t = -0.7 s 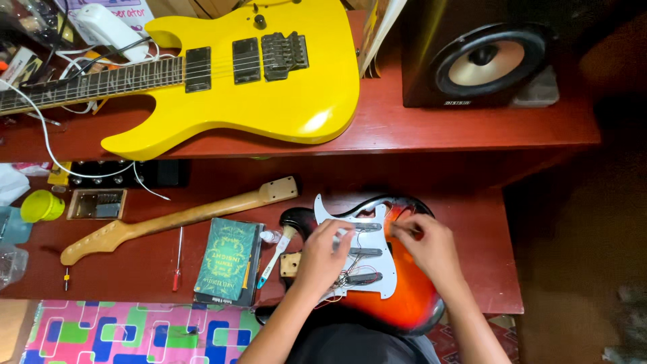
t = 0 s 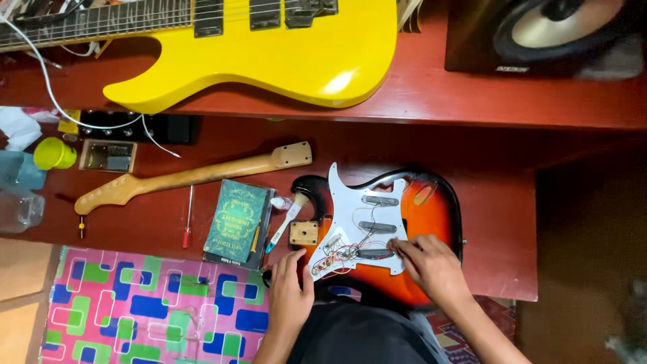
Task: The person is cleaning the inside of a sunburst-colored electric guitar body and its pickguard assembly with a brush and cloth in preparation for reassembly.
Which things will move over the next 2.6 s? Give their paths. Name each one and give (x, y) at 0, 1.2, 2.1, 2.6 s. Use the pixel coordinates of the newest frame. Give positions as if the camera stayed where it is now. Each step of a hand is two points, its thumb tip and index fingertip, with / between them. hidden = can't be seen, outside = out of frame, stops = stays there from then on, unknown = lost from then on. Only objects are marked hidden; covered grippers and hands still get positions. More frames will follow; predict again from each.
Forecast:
small brown cleaning cloth: (394, 246) (324, 220) (315, 240) (328, 221)
left hand: (306, 268)/(304, 250) (301, 292)/(302, 267) (315, 244)/(313, 235) (307, 230)/(312, 221)
right hand: (401, 255)/(394, 241) (334, 226)/(337, 225) (314, 228)/(314, 230) (326, 232)/(326, 215)

